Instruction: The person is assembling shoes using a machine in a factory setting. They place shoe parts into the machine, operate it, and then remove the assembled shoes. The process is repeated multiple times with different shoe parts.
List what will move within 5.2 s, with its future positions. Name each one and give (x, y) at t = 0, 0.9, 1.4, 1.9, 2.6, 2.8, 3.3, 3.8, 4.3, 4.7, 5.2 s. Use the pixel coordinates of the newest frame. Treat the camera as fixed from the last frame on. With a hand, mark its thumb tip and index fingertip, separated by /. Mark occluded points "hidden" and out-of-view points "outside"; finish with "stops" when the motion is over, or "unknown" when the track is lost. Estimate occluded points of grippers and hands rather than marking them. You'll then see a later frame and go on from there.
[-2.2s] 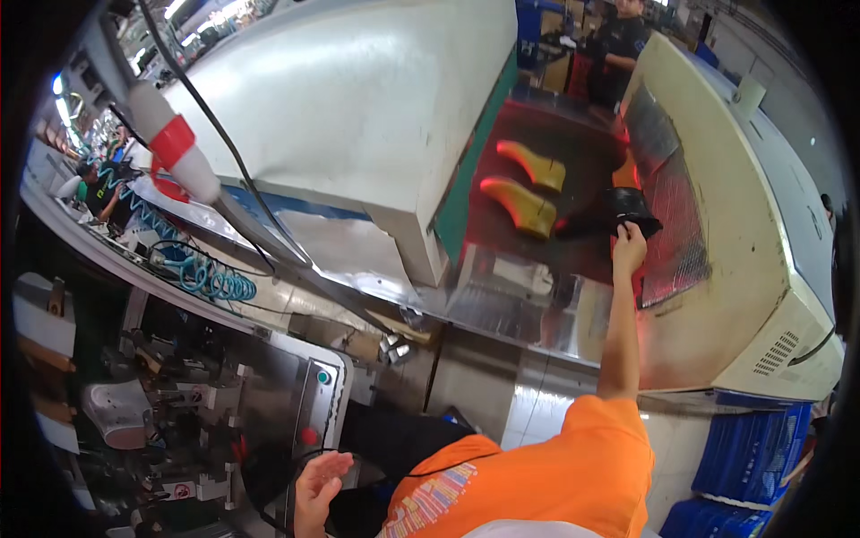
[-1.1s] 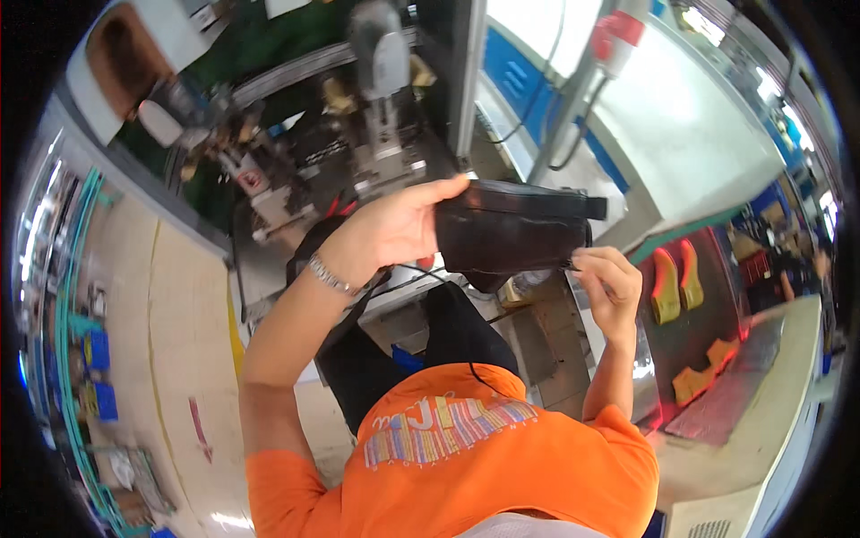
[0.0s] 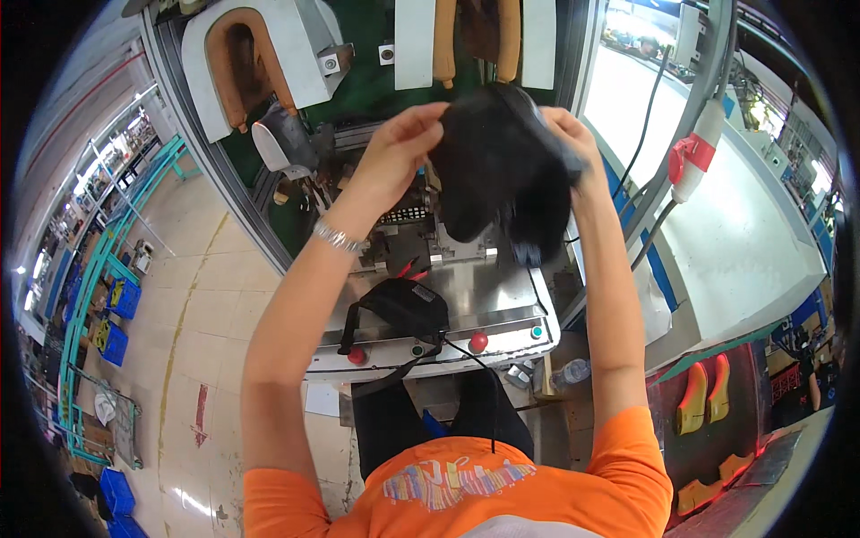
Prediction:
black leather ankle boot upper: (504, 168) (485, 149) (487, 150) (489, 149) (492, 160) stops
left hand: (441, 130)/(449, 113) (503, 250)/(515, 209) (507, 260)/(517, 219) (493, 265)/(507, 227) (424, 288)/(431, 259) (316, 305)/(310, 285) (349, 336)/(346, 322) (426, 389)/(426, 370) (423, 409)/(424, 398) (472, 396)/(478, 383) (477, 376)/(472, 370)

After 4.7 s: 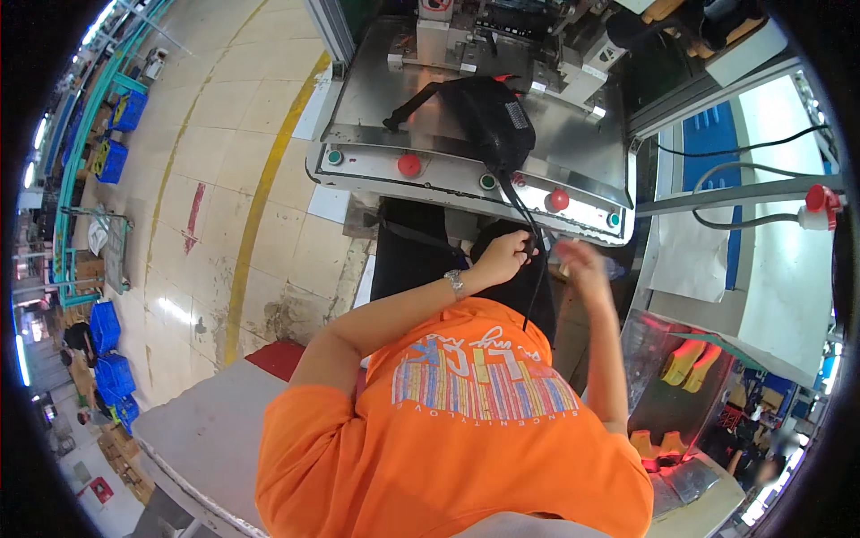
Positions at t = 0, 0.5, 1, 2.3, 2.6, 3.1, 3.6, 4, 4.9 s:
black waist bag with buckle strap: (489, 121) (486, 124) (488, 120) (557, 130) (540, 250) (489, 319) (479, 321) (485, 320) (489, 313)
left hand: (523, 257)/(534, 244) (542, 239)/(539, 229) (414, 96)/(409, 79) (413, 60)/(432, 56) (368, 210)/(392, 206) (366, 356)/(375, 340) (370, 381)/(365, 368) (376, 388)/(383, 373) (376, 371)/(383, 372)
right hand: (564, 260)/(561, 243) (551, 259)/(534, 240) (630, 256)/(619, 261) (768, 347)/(763, 342) (736, 412)/(733, 407) (584, 456)/(582, 458) (572, 419)/(572, 420) (580, 413)/(580, 414) (608, 409)/(607, 408)

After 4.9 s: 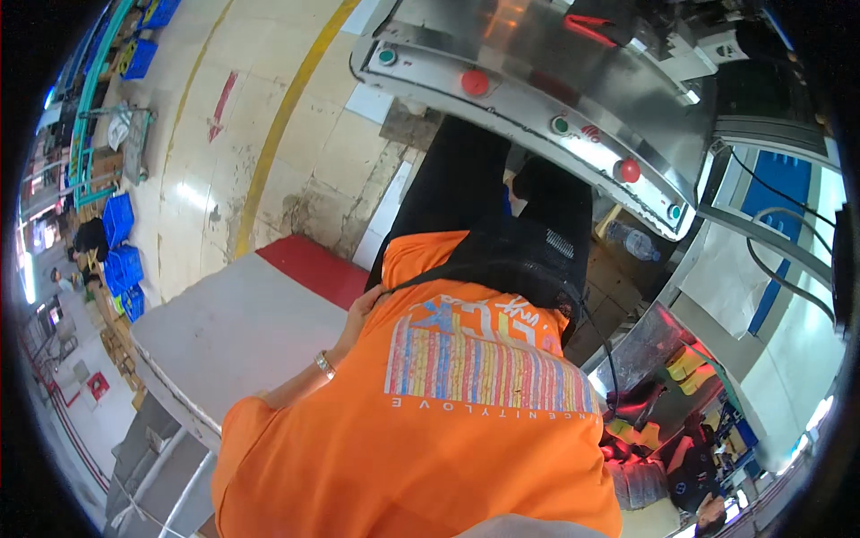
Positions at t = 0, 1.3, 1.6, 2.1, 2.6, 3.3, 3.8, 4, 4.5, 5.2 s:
black waist bag with buckle strap: (521, 261) (402, 252) (404, 250) (401, 248) (413, 224) (410, 236) (409, 238) (404, 252) (406, 262) (406, 290)
left hand: (391, 299)/(397, 301) (399, 329)/(367, 313) (402, 319)/(372, 304) (409, 339)/(419, 331) (384, 326)/(382, 319) (386, 313)/(389, 303) (395, 314)/(390, 305) (403, 312)/(398, 303) (396, 320)/(391, 283) (379, 312)/(378, 286)
right hand: (603, 388)/(601, 386) (402, 265)/(411, 277) (403, 265)/(413, 275) (401, 264)/(410, 275) (408, 242)/(412, 256) (406, 250)/(409, 262) (409, 253)/(406, 262) (409, 266)/(400, 260) (416, 273)/(416, 269) (407, 286)/(401, 282)

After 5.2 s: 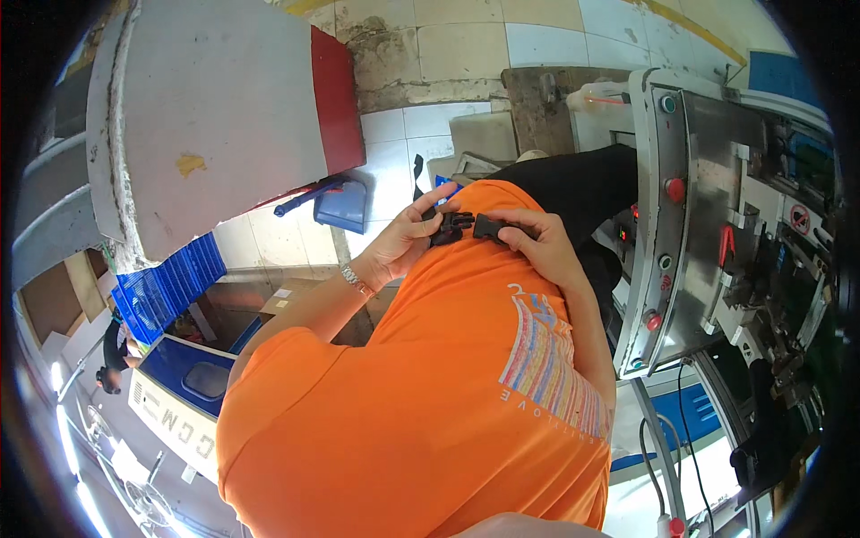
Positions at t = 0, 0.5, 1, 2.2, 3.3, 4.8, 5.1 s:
black leather ankle boot upper: (763, 437) (763, 437) (763, 437) (763, 437) (763, 437) (771, 443) (710, 462)
black waist bag with buckle strap: (486, 227) (482, 232) (511, 228) (563, 330) (518, 378) hidden hidden
left hand: (442, 216)/(453, 189) (460, 226)/(469, 198) (459, 228)/(465, 200) (410, 211)/(415, 190) (466, 194)/(465, 191) (689, 374)/(703, 373) (658, 463)/(716, 466)
right hand: (501, 230)/(491, 218) (495, 225)/(492, 217) (523, 218)/(528, 212) (560, 285)/(563, 269) (515, 384)/(518, 378) (742, 503)/(747, 512) outside

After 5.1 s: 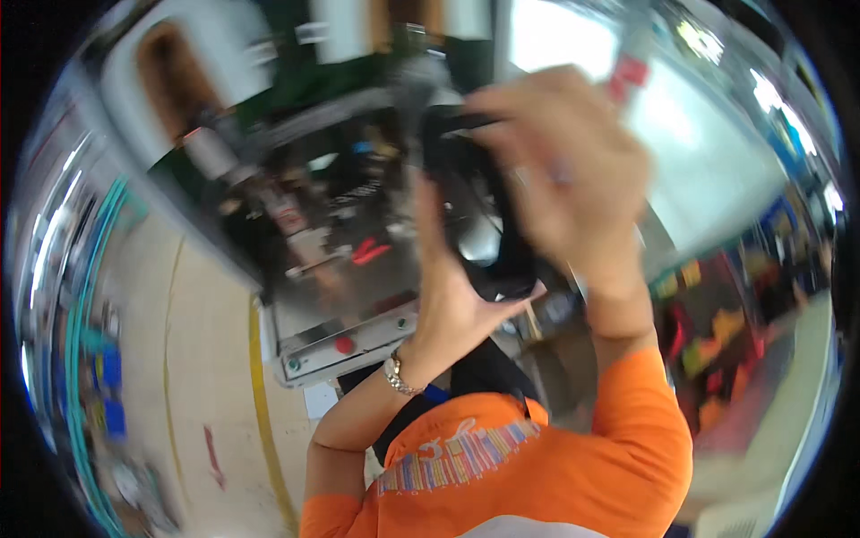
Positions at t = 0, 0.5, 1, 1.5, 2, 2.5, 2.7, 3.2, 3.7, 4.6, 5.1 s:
black leather ankle boot upper: (477, 202) (570, 334) (704, 299) (698, 273) stops
black leather ankle boot upper: (675, 326) (675, 326) (675, 326) (666, 325) (585, 301) (471, 306) (408, 329) (242, 211) (239, 175) (231, 168) (234, 159)
left hand: (514, 290)/(459, 216) (579, 329)/(579, 317) (537, 342)/(541, 336) (478, 339)/(482, 332) (541, 312)/(559, 307) (438, 366)/(424, 295) (331, 309)/(366, 275) (188, 211)/(197, 203) (193, 169)/(198, 161) (207, 199)/(190, 178) (223, 213)/(228, 192)
right hand: (500, 129)/(498, 114) (609, 363)/(602, 351) (722, 299)/(722, 304) (670, 325)/(671, 329) (604, 379)/(597, 336) (509, 279)/(483, 256) (447, 280)/(413, 266) (271, 155)/(267, 155) (249, 126)/(248, 122) (299, 198)/(296, 202) (292, 189)/(291, 200)

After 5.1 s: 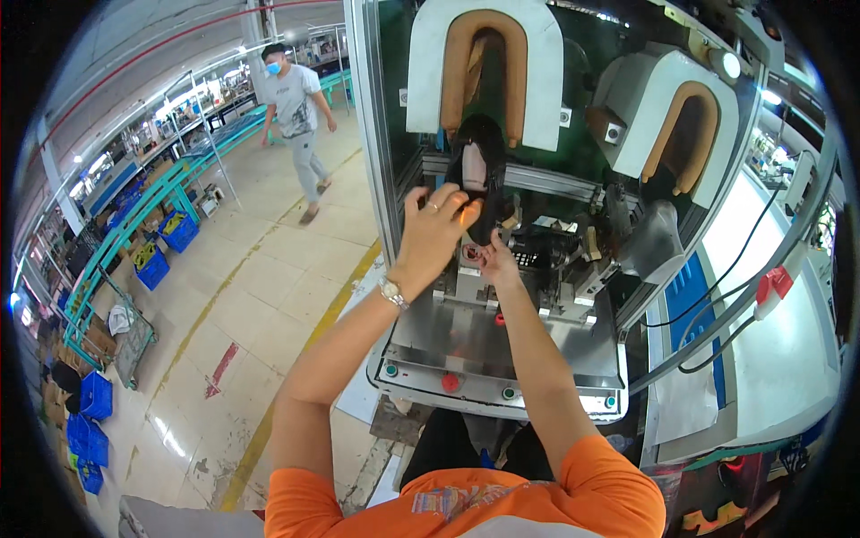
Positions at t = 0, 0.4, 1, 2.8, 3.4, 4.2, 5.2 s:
left hand: (460, 219)/(476, 206) (466, 228)/(482, 212) (471, 230)/(484, 216) (468, 225)/(472, 212) (483, 233)/(490, 217) (389, 382)/(372, 365) (370, 365)/(365, 367)
right hand: (493, 227)/(485, 236) (488, 228)/(482, 240) (489, 233)/(479, 241) (482, 236)/(480, 240) (488, 241)/(484, 247) (600, 361)/(601, 354) (603, 387)/(604, 383)

